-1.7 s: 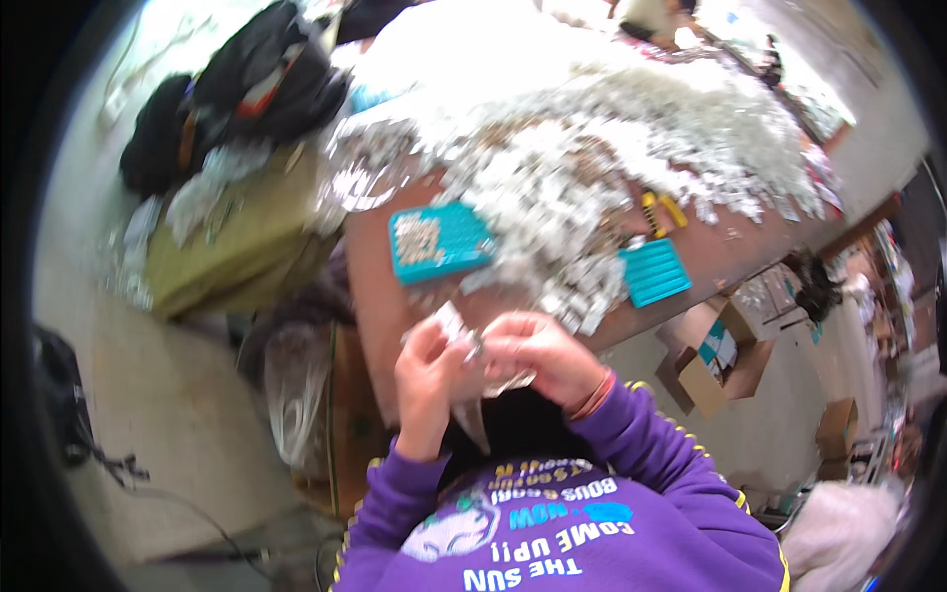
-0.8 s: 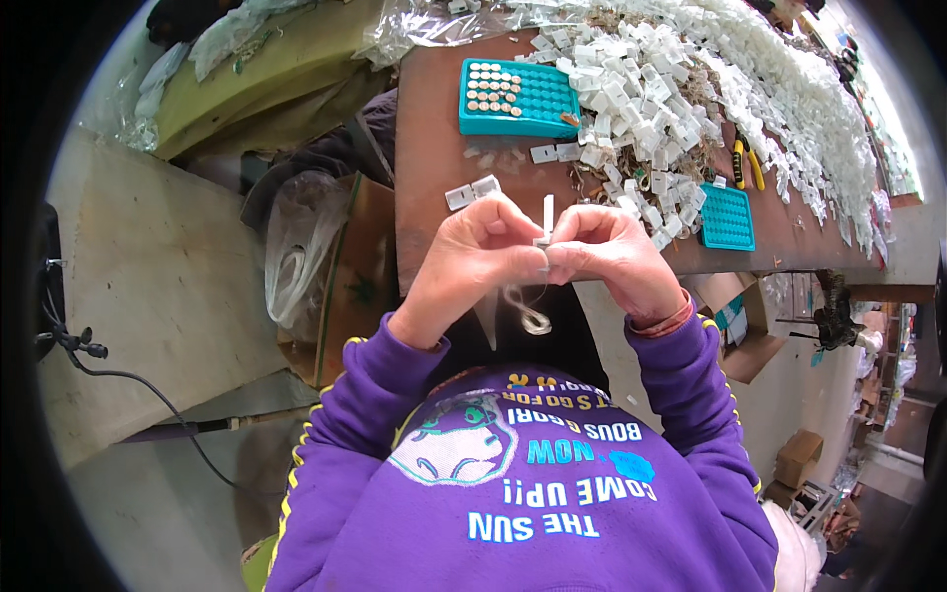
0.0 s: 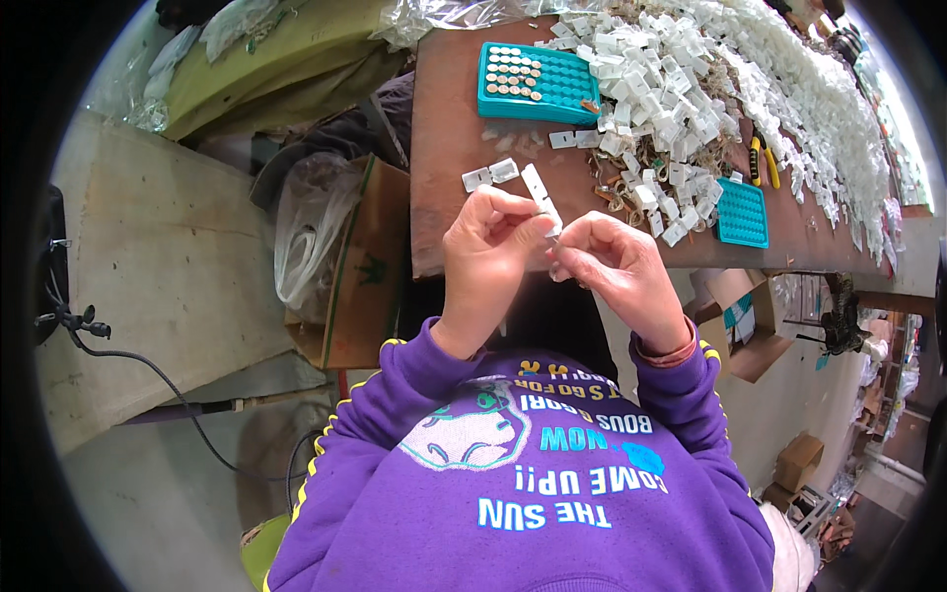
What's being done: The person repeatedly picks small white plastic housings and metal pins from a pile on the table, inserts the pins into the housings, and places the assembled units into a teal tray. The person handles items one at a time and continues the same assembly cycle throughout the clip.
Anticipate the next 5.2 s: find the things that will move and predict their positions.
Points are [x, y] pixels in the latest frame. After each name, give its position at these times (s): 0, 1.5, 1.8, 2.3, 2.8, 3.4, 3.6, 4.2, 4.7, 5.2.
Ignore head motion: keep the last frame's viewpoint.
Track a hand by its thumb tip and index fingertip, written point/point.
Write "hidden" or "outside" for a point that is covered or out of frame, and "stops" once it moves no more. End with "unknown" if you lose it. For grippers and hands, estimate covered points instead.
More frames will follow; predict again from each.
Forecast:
white hinged plastic housing: [543, 200] [487, 97] [488, 97] [503, 93] [521, 95] [513, 99] [515, 102] [502, 95] [497, 95] [514, 97]
coiled LED wire with small circuit board: [558, 271] [520, 159] stops
left hand: [546, 219]/[529, 211] [476, 102]/[479, 101] [473, 103]/[479, 99] [480, 100]/[496, 96] [507, 106]/[511, 105] [495, 101]/[503, 102] [492, 102]/[501, 103] [481, 102]/[490, 100] [476, 102]/[487, 97] [499, 106]/[503, 103]
right hand: [561, 255]/[558, 252] [554, 99]/[557, 91] [539, 91]/[549, 89] [544, 61]/[540, 56] [534, 113]/[533, 108] [525, 103]/[520, 94] [527, 111]/[519, 99] [555, 56]/[551, 47] [540, 79]/[539, 74] [530, 107]/[531, 100]

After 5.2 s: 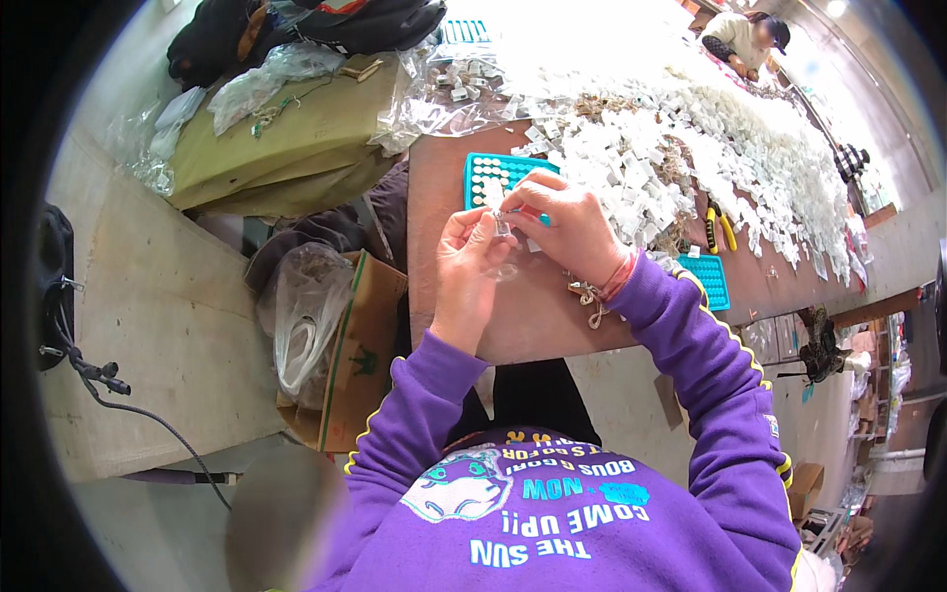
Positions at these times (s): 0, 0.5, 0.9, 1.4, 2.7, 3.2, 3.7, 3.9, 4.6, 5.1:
white hinged plastic housing: [497, 209] [481, 216] [468, 203] [537, 250] [544, 296] [538, 299] [538, 302] [538, 304] [536, 313] [483, 259]
coiled LED wire with small circuit board: [503, 271] hidden hidden hidden [530, 362] [531, 340] hidden hidden hidden [474, 301]
left hand: [485, 218]/[488, 213] [468, 223]/[473, 221] [455, 218]/[464, 211] [513, 247]/[528, 236] [518, 287]/[533, 275] [511, 283]/[540, 278] [526, 302]/[532, 288] [527, 302]/[530, 291] [516, 310]/[531, 297] [471, 259]/[474, 247]
right hand: [511, 219]/[513, 213] [499, 230]/[500, 223] [490, 229]/[480, 204] [542, 241]/[545, 226] [551, 298]/[545, 272] [544, 314]/[535, 289] [542, 314]/[534, 289] [544, 317]/[534, 291] [534, 323]/[534, 300] [552, 268]/[547, 263]

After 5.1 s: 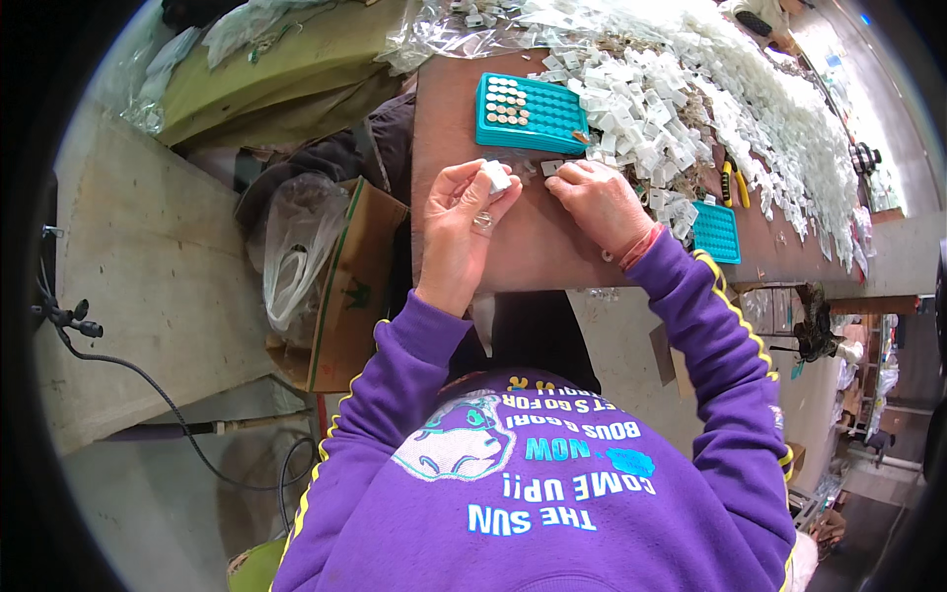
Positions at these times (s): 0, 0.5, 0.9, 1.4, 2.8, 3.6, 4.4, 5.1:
white hinged plastic housing: [496, 178] [504, 186] [527, 197] [528, 202] [527, 204] hidden hidden hidden
coiled LED wire with small circuit board: [482, 222] [493, 226] [509, 232] [504, 232] hidden hidden hidden hidden
left hand: [483, 176]/[485, 164] [495, 188]/[495, 175] [508, 191]/[519, 180] [509, 186]/[529, 181] [512, 190]/[528, 190] [533, 53]/[533, 32] [576, 27]/[563, 20] [558, 174]/[559, 160]
right hand: [565, 197]/[560, 191] [560, 193]/[557, 193] [559, 199]/[565, 195] [552, 200]/[547, 190] [546, 202]/[549, 199] [591, 265]/[592, 257] [595, 155]/[600, 139] [575, 183]/[575, 159]

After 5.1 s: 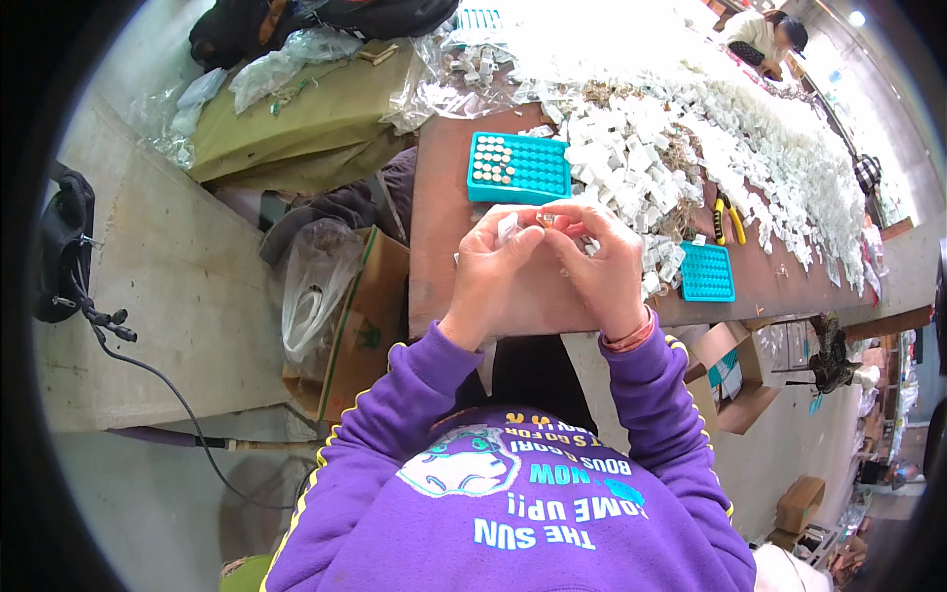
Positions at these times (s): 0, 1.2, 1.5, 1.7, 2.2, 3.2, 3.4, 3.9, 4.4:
white hinged plastic housing: [507, 228] [487, 279] [495, 286] [499, 279] [517, 267] [540, 288] [516, 274] [514, 279] [519, 282]
coiled LED wire with small circuit board: [547, 221] [561, 306] [548, 310] [551, 312] [550, 326] [534, 357] [530, 341] [530, 352] [539, 351]
left hand: [534, 227]/[537, 214] [521, 273]/[521, 269] [498, 273]/[512, 253] [503, 276]/[518, 255] [522, 284]/[515, 262] [529, 311]/[522, 299] [516, 297]/[507, 286] [520, 300]/[506, 292] [524, 304]/[509, 295]
right hand: [551, 235]/[549, 212] [535, 289]/[541, 277] [543, 284]/[547, 275] [548, 286]/[551, 273] [548, 282]/[542, 278] [540, 309]/[536, 305] [533, 312]/[532, 313] [530, 326]/[533, 326] [534, 322]/[536, 319]

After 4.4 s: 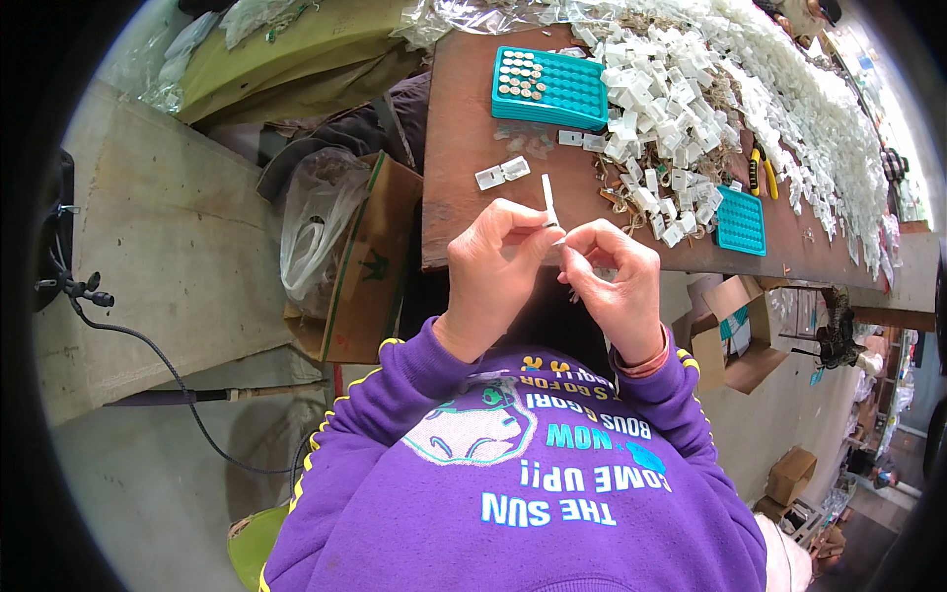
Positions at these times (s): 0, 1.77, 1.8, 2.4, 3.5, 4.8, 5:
white hinged plastic housing: [550, 207] [500, 98] [499, 98] [508, 96] [539, 106] [512, 98] [515, 100]
coiled LED wire with small circuit board: [570, 287] [516, 168] [516, 168] [516, 167] [529, 171] [519, 167] [518, 166]
left hand: [555, 233]/[538, 221] [479, 103]/[490, 99] [479, 103]/[490, 99] [489, 104]/[500, 100] [522, 113]/[525, 110] [489, 103]/[501, 102] [493, 103]/[503, 102]
right hand: [565, 253]/[567, 251] [543, 94]/[552, 93] [543, 95]/[552, 93] [543, 70]/[542, 63] [552, 122]/[549, 113] [547, 83]/[549, 76] [547, 87]/[552, 81]

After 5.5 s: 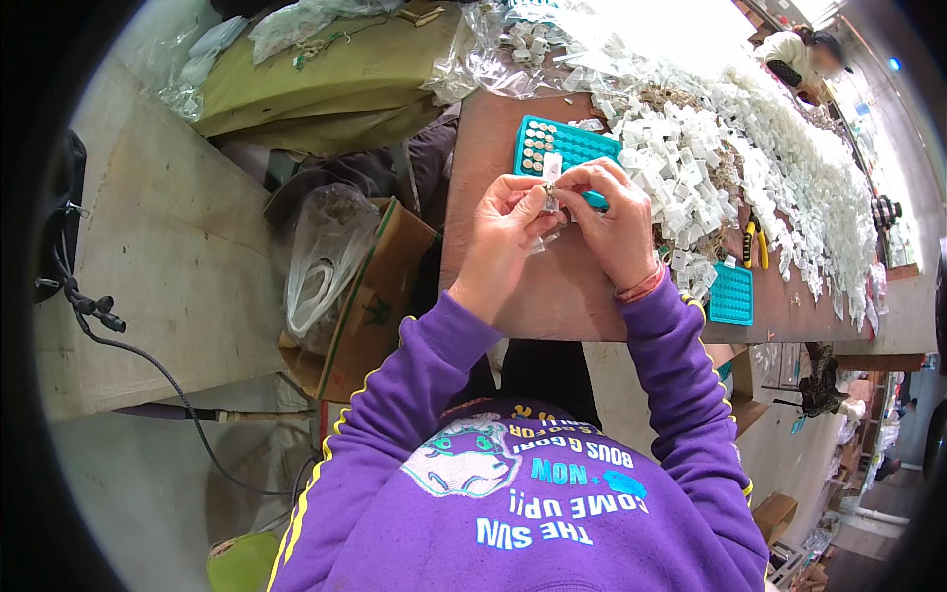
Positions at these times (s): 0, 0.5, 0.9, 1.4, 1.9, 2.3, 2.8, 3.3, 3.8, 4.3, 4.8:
white hinged plastic housing: [550, 182] [551, 186] [546, 182] [540, 195] [561, 202] [553, 202] [538, 199] [552, 201] [514, 173] [527, 179] [539, 186]
left hand: [535, 186]/[540, 186] [534, 189]/[538, 188] [530, 187]/[536, 183] [520, 186]/[540, 180] [539, 191]/[551, 188] [537, 193]/[549, 190] [519, 184]/[540, 181] [522, 188]/[548, 181] [492, 175]/[497, 161] [512, 179]/[514, 165] [520, 180]/[531, 174]
right hand: [560, 192]/[567, 183] [562, 200]/[559, 186] [562, 200]/[560, 172] [544, 202]/[543, 180] [567, 185]/[567, 176] [565, 193]/[566, 182] [544, 219]/[541, 186] [554, 215]/[550, 187] [566, 241]/[565, 237] [577, 224]/[576, 221] [588, 220]/[585, 211]

